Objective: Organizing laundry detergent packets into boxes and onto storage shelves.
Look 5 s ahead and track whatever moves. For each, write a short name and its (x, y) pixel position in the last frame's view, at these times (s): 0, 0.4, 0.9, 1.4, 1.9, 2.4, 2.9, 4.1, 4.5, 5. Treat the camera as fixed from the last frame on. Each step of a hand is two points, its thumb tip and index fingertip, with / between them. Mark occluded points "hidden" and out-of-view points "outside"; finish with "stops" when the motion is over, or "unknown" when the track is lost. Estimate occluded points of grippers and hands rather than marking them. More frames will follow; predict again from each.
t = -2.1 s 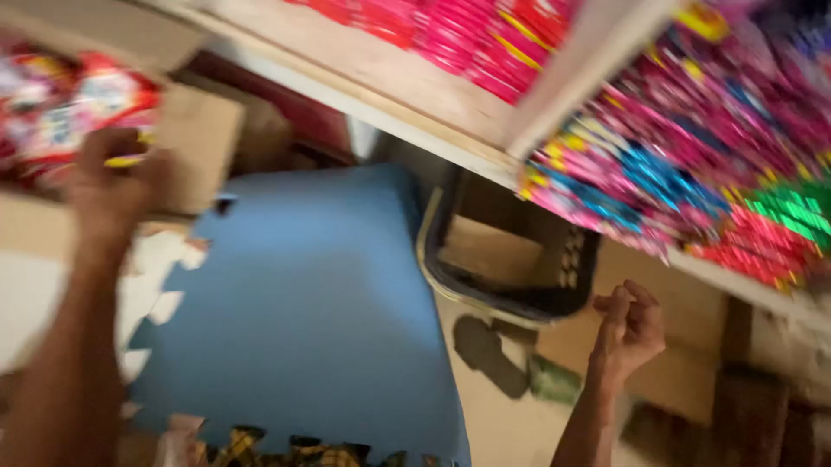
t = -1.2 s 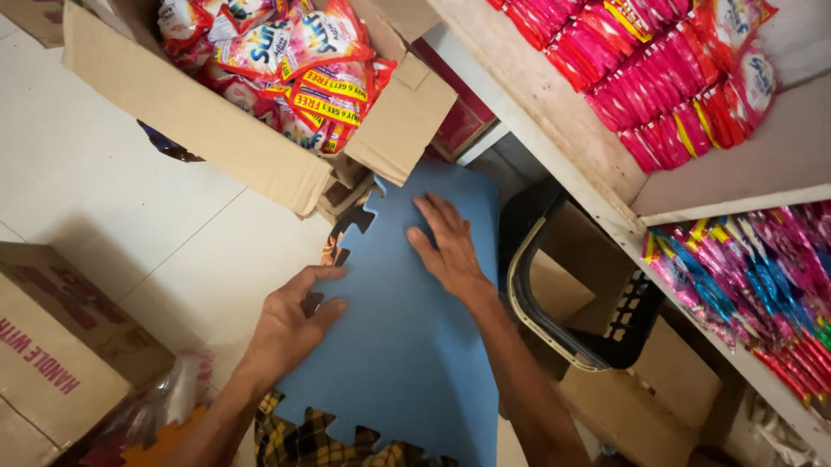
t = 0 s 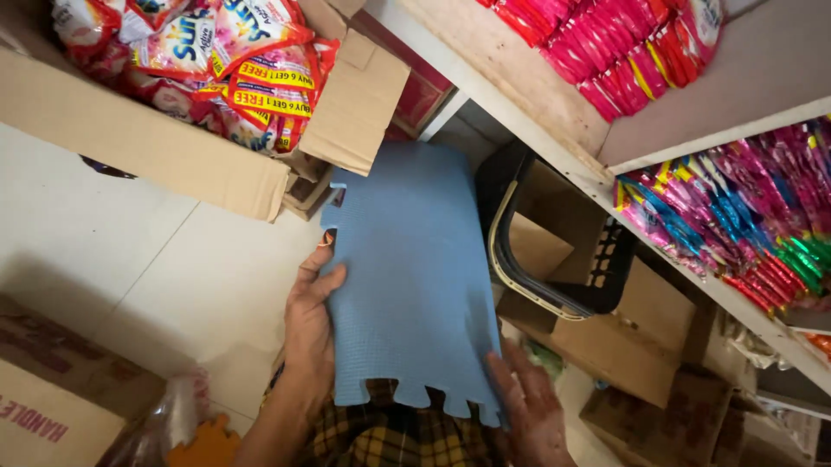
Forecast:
blue foam puzzle mat: (413, 285) (410, 283) (420, 300) (457, 303) (414, 296) (377, 314) (375, 297) (394, 300) (392, 287) (412, 310)
left hand: (341, 270)/(330, 250) (355, 195)/(342, 167) (348, 235)/(340, 219) (360, 246)/(353, 220) (302, 249)/(305, 224) (247, 261)/(252, 236) (237, 230)/(234, 207) (326, 436)/(343, 375) (386, 325)/(404, 279) (493, 200)/(476, 181)
right hand: (487, 418)/(485, 359) (527, 400)/(490, 355) (597, 415)/(536, 347) (703, 345)/(624, 285) (608, 363)/(519, 300) (432, 453)/(394, 406) (381, 377)/(363, 334) outside/(486, 431) outside/(499, 422) outside/(535, 444)

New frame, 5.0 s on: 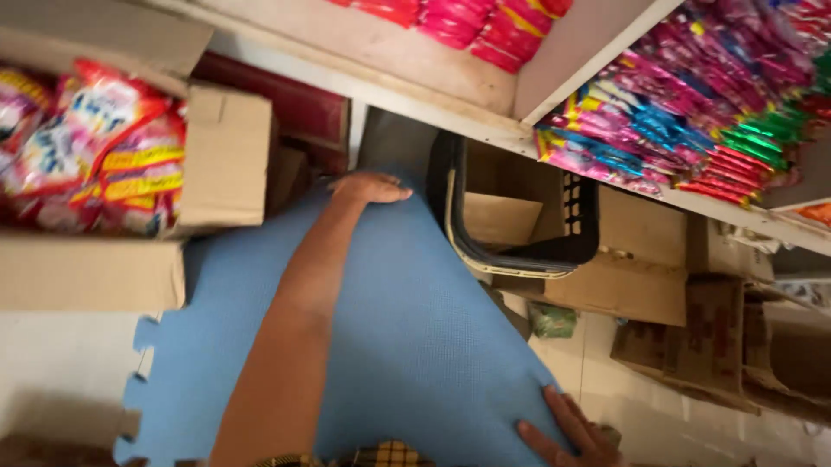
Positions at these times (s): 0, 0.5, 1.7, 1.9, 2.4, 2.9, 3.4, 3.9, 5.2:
blue foam puzzle mat: (364, 331) (370, 302) (332, 286) (324, 286) (318, 308) (313, 305) (281, 287) (247, 290) (293, 284)
left hand: (412, 194)/(394, 180) (410, 178)/(389, 162) (398, 178)/(379, 162) (391, 176)/(377, 149) (302, 256)/(236, 218) (290, 251)/(231, 222) (200, 286)/(196, 268) (112, 128)/(36, 95) (293, 255)/(249, 222)
right hand: (533, 452)/(514, 423) (485, 426)/(469, 385) (379, 270)/(375, 229) (377, 284)/(375, 240) (341, 405)/(309, 372) (327, 393)/(299, 368) (307, 345)/(293, 317) (294, 306)/(288, 293) (173, 252)/(113, 207)

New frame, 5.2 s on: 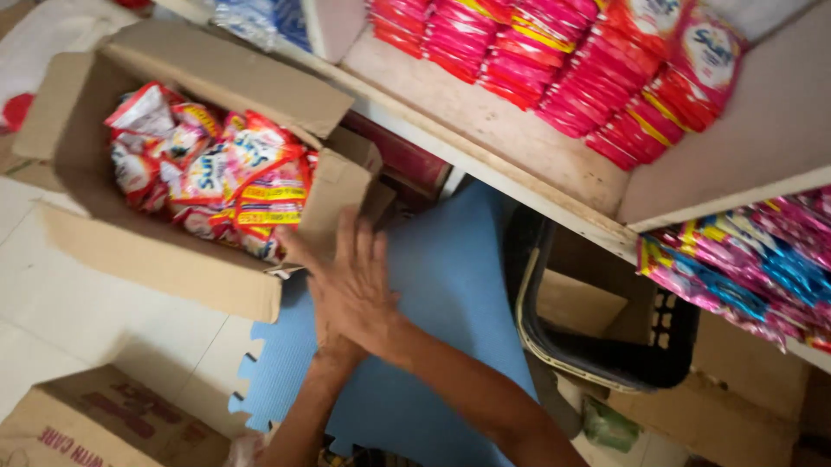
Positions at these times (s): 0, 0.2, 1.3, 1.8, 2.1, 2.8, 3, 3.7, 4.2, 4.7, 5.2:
blue foam puzzle mat: (403, 337) (389, 350) (354, 384) stops
open cardboard box of Surf packets: (201, 175) (206, 178) (210, 153) (213, 164) (209, 161) (222, 196) (254, 207) (358, 263) (523, 307) (544, 348) (584, 369)
left hand: (399, 300)/(371, 259) (398, 281)/(368, 250) (274, 249)/(256, 239) (256, 230)/(269, 206) (251, 240)/(264, 216) (262, 310)/(274, 284) (279, 316)/(290, 290) (363, 320)/(372, 294) (388, 337)/(392, 309) (367, 334)/(368, 309) (318, 330)/(296, 281)
right hand: (312, 277)/(286, 231) (290, 286)/(271, 250) (290, 210)/(284, 198) (286, 235)/(294, 225) (285, 231)/(292, 223) (303, 256)/(314, 248) (337, 283)/(353, 273) (558, 424)/(578, 418) outside outside (729, 427)/(788, 379)

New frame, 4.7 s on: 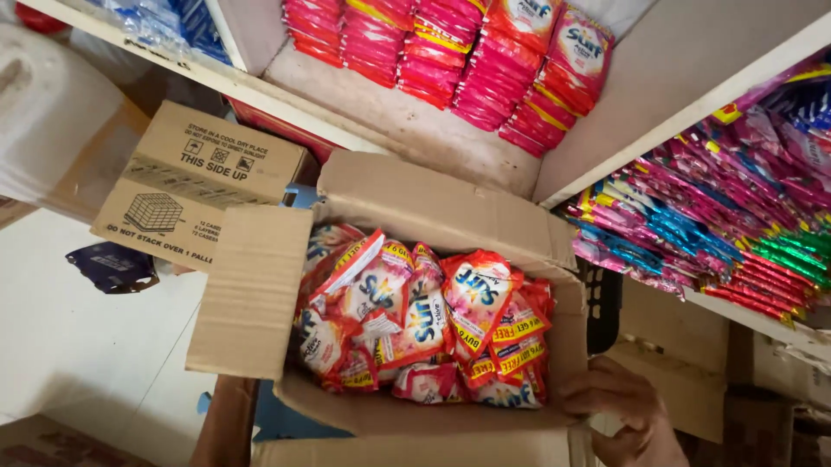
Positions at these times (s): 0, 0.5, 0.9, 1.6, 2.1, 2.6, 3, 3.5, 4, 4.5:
open cardboard box of Surf packets: (422, 318) (428, 324) (426, 329) (409, 337) (410, 324) (416, 294) (436, 290) (403, 303) (394, 291) (384, 294)
left hand: (272, 346)/(272, 322) (119, 338)/(92, 296) (336, 466)/(345, 339) (298, 422)/(309, 365) (306, 411)/(303, 369) (340, 402)/(327, 364) (344, 385)/(330, 350) (338, 398)/(312, 329) (381, 348)/(376, 329) (365, 345)/(364, 306)
right hand: (591, 424)/(574, 406) (550, 345)/(580, 293) (540, 283)/(552, 252) (513, 322)/(516, 299) (524, 302)/(530, 285) (511, 223)/(517, 210) (531, 240)/(536, 223) (464, 266)/(463, 244) (419, 306)/(391, 262) (423, 277)/(416, 259)

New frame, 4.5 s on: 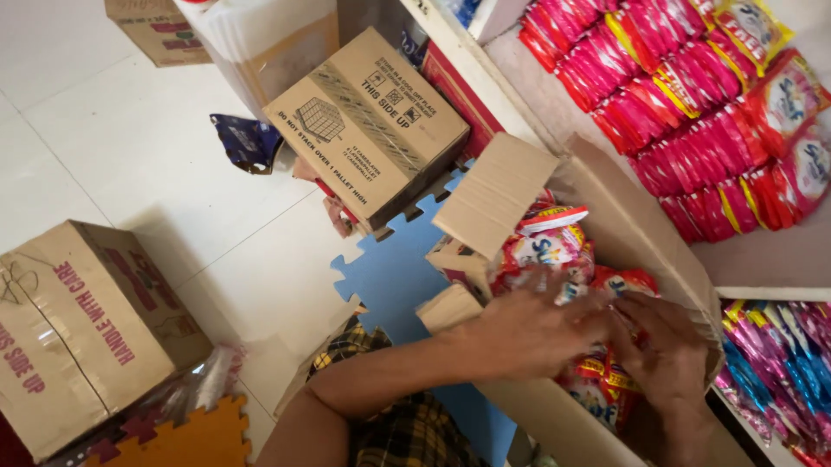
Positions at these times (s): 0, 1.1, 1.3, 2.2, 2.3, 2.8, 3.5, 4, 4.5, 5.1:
blue foam puzzle mat: (396, 285) (434, 333) (439, 333) (420, 287) stops
open cardboard box of Surf packets: (578, 311) (585, 313) (585, 310) (600, 314) (607, 315) (603, 316) (617, 319) (603, 272) (579, 263) (587, 259)
sealed 'This Side Up' cardboard box: (367, 126) (367, 126) (367, 126) (357, 110) stops
left hand: (576, 356)/(598, 323) (430, 280)/(403, 263) (428, 268)/(406, 261) (338, 199)/(307, 180) (340, 197)/(311, 177) (427, 240)/(414, 207) (416, 245)/(420, 214) (426, 245)/(410, 223) (419, 247)/(409, 231) (425, 249)/(404, 226)
right hand: (615, 319)/(622, 300) (631, 323)/(636, 305) (632, 323)/(637, 305) (640, 338)/(646, 317) (646, 338)/(654, 315) (641, 344)/(646, 321) (664, 353)/(669, 333) (648, 308)/(647, 291) (611, 287)/(607, 281) (628, 279)/(623, 272)

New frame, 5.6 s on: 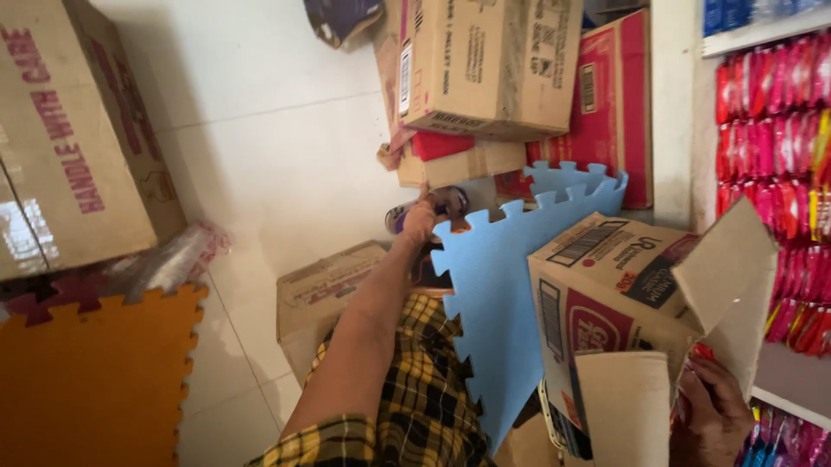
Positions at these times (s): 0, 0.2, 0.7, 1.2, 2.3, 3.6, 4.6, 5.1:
open cardboard box of Surf packets: (656, 344) (648, 346) (654, 346) (659, 351) (642, 354) (622, 345) (655, 381) (705, 425)
red cloth: (443, 144) (443, 144) (432, 149) (435, 155) (471, 147) (348, 44) outside outside
crumpled strip of reddish packing tape: (391, 152) (391, 152) (389, 140) hidden (469, 41) (348, 174) (522, 241) (522, 241)
left hand: (450, 218)/(446, 200) (416, 193)/(410, 188) (402, 153)/(392, 157) (401, 144)/(396, 157) (378, 159)/(385, 110) (302, 59)/(307, 4) (542, 16)/outside outside
right hand: (682, 380)/(681, 376) (679, 383)/(688, 376) (684, 393)/(697, 382) (675, 411)/(698, 383) (683, 404)/(691, 398) (663, 393)/(669, 383) (696, 421)/(712, 404) (752, 464)/(764, 460)

